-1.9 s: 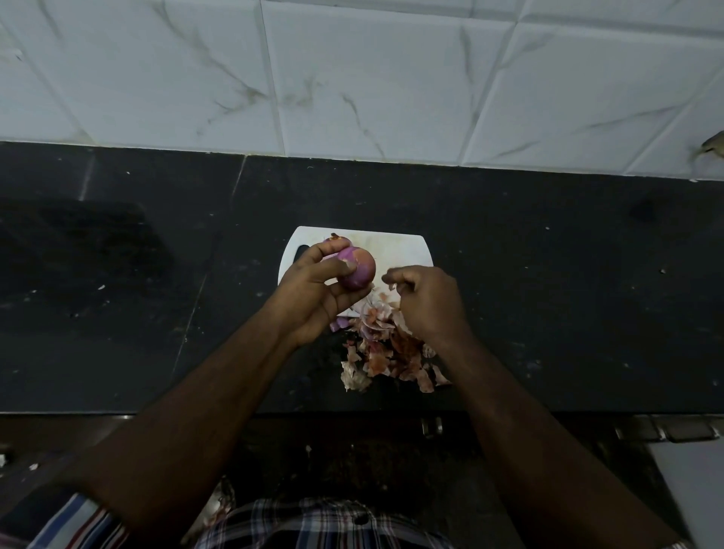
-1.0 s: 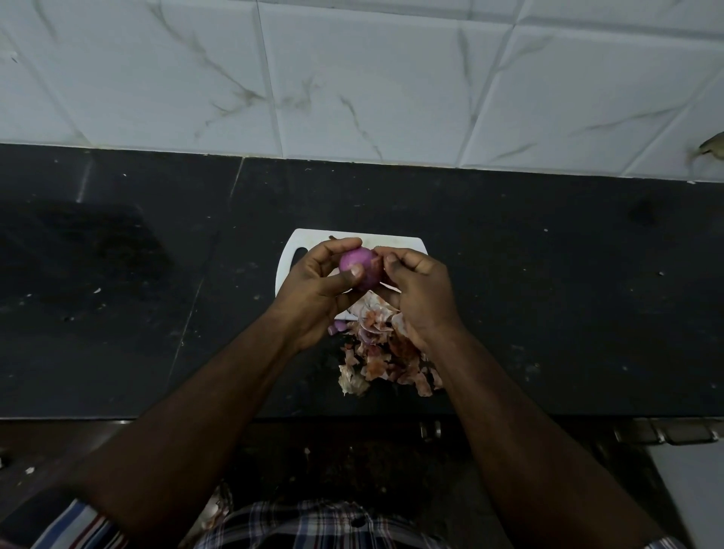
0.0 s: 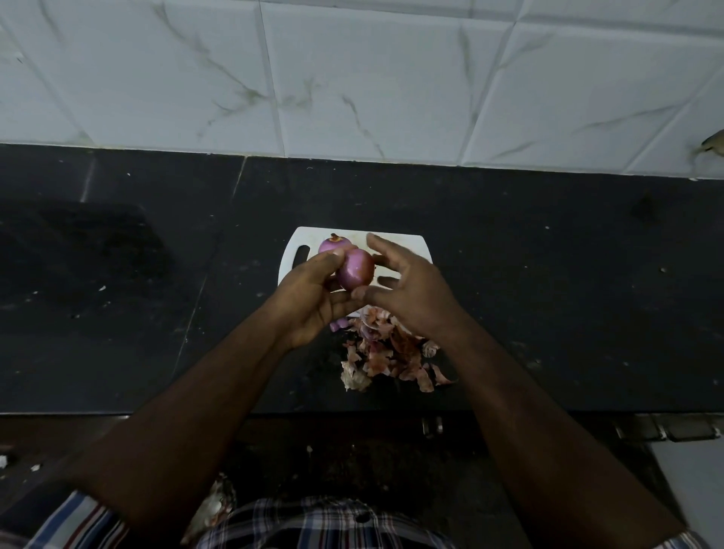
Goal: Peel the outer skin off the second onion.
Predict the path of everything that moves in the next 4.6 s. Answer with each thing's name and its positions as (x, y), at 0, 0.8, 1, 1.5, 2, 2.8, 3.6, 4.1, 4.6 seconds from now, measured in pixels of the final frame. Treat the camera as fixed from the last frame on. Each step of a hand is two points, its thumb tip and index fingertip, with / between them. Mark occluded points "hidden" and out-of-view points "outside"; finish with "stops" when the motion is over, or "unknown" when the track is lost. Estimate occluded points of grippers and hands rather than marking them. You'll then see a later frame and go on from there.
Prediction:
left hand: (343, 253)/(358, 259) (340, 249)/(356, 268) (340, 254)/(359, 275) (345, 254)/(363, 259) (340, 249)/(358, 267) (357, 259)/(369, 259) (351, 251)/(367, 251) (355, 239)/(365, 251) (355, 248)/(362, 251)
right hand: (355, 291)/(367, 240) (368, 263)/(364, 252) (380, 264)/(374, 265) (362, 260)/(362, 251) (368, 276)/(376, 241) (384, 262)/(376, 250) (363, 270)/(372, 238) (376, 256)/(373, 245) (380, 248)/(372, 238)

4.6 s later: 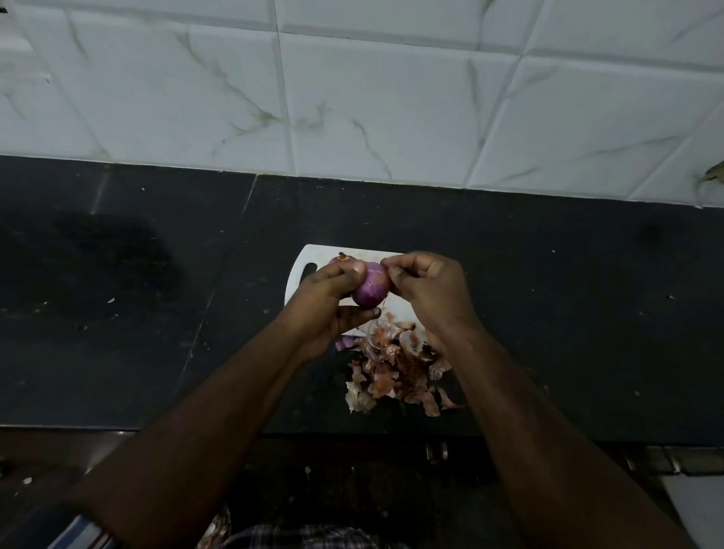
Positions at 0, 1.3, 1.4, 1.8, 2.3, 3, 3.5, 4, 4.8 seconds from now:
red onion: (371, 284) (361, 283) (360, 284) (356, 282) (360, 288) (358, 289) (345, 282) (345, 284) (358, 284)
left hand: (365, 269)/(372, 271) (351, 241)/(358, 280) (351, 244)/(356, 280) (346, 259)/(360, 279) (347, 264)/(361, 281) (343, 261)/(353, 279) (327, 271)/(347, 292) (337, 278)/(357, 291) (349, 259)/(379, 299)
right hand: (389, 269)/(382, 259) (359, 285)/(353, 249) (359, 286)/(356, 250) (373, 276)/(368, 263) (361, 299)/(363, 277) (364, 297)/(352, 266) (373, 301)/(372, 295) (370, 300)/(362, 299) (402, 273)/(393, 276)

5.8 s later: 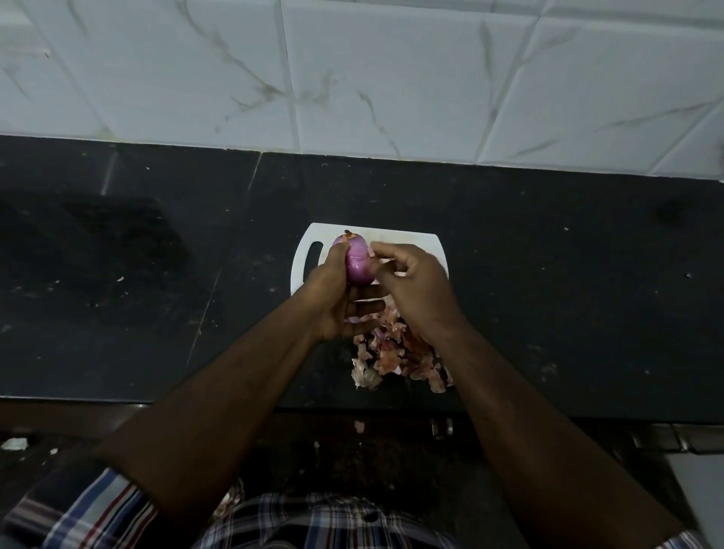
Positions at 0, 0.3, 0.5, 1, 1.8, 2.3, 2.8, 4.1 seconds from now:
red onion: (361, 265) (363, 266) (358, 261) (360, 262) (363, 258) (362, 260) (374, 253) (367, 261)
left hand: (348, 240)/(387, 279) (350, 239)/(388, 284) (347, 235)/(385, 272) (346, 237)/(385, 272) (352, 235)/(391, 263) (351, 237)/(386, 275) (363, 239)/(382, 257) (362, 250)/(373, 237)
right hand: (371, 260)/(370, 243) (386, 258)/(380, 245) (358, 266)/(364, 245) (375, 266)/(374, 251) (379, 258)/(379, 247) (391, 249)/(388, 239) (393, 257)/(389, 250) (388, 254)/(386, 236)

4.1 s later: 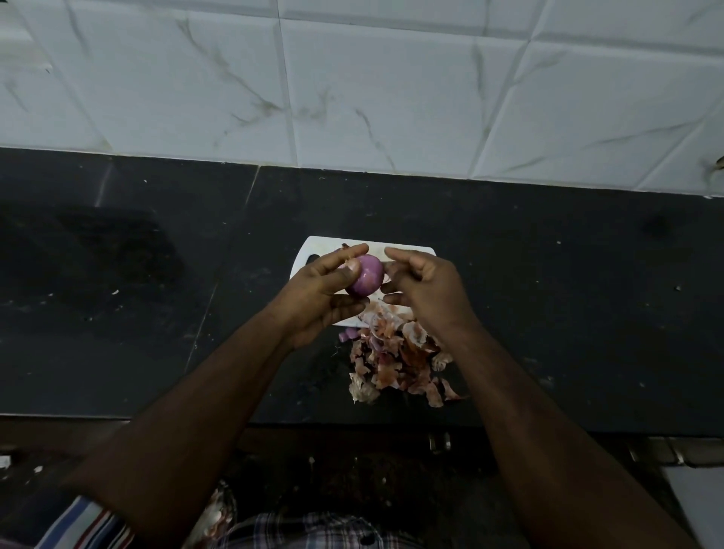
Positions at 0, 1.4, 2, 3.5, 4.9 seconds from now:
right hand: (386, 268)/(385, 251) (371, 264)/(371, 246) (368, 281)/(380, 236) (372, 284)/(376, 265) (375, 266)/(372, 255)

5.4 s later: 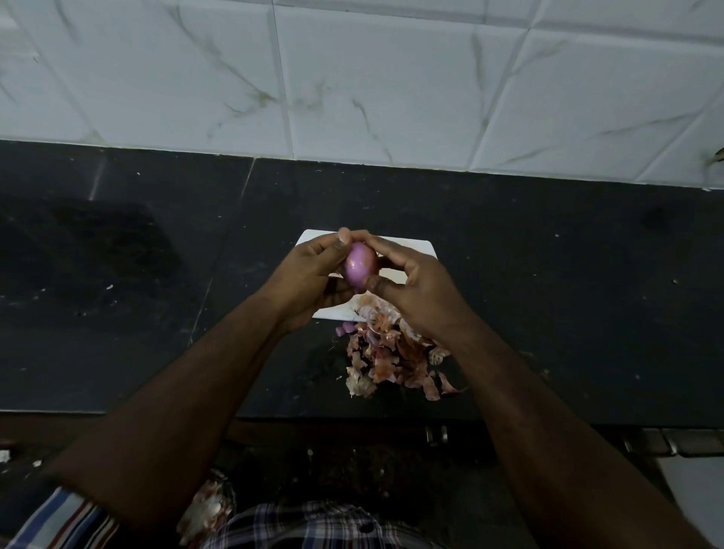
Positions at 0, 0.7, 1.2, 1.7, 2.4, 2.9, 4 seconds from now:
red onion: (361, 265) (368, 260) (365, 268) (364, 279) (358, 274) (354, 275) (352, 279)
left hand: (351, 227)/(373, 240) (364, 241)/(386, 241) (364, 249)/(384, 252) (363, 260)/(380, 248) (352, 251)/(375, 248) (346, 251)/(370, 253) (342, 251)/(372, 266)
right hand: (362, 281)/(359, 237) (368, 257)/(373, 230) (359, 268)/(361, 241) (380, 256)/(369, 255) (364, 278)/(367, 247) (375, 279)/(373, 265) (368, 288)/(372, 275)

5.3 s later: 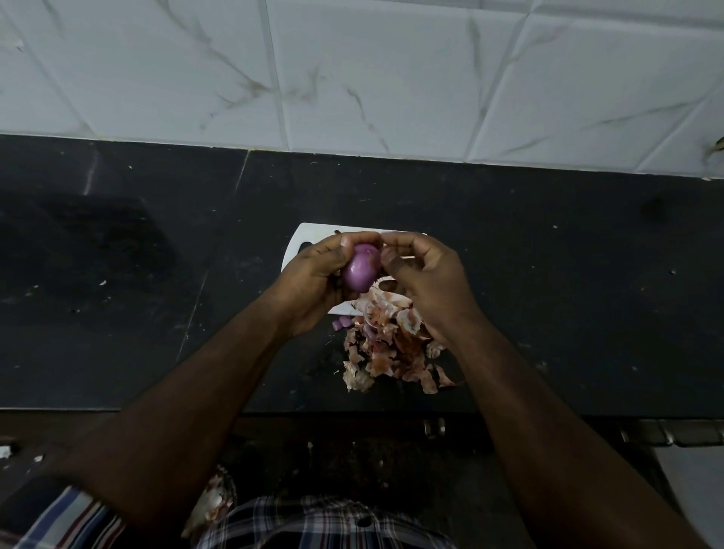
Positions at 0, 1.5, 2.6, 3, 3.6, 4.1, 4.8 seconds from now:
red onion: (362, 267) (378, 259) (377, 260) stops
left hand: (350, 240)/(377, 242) (349, 246)/(360, 244) (355, 244)/(361, 247) (350, 242)/(360, 242) (351, 250)/(360, 247) (350, 248)/(357, 243) (367, 264)/(370, 240)
right hand: (381, 257)/(379, 241) (372, 280)/(386, 232) (371, 280)/(388, 234) (375, 279)/(390, 235) (372, 285)/(387, 239) (374, 280)/(390, 235) (361, 280)/(382, 240)

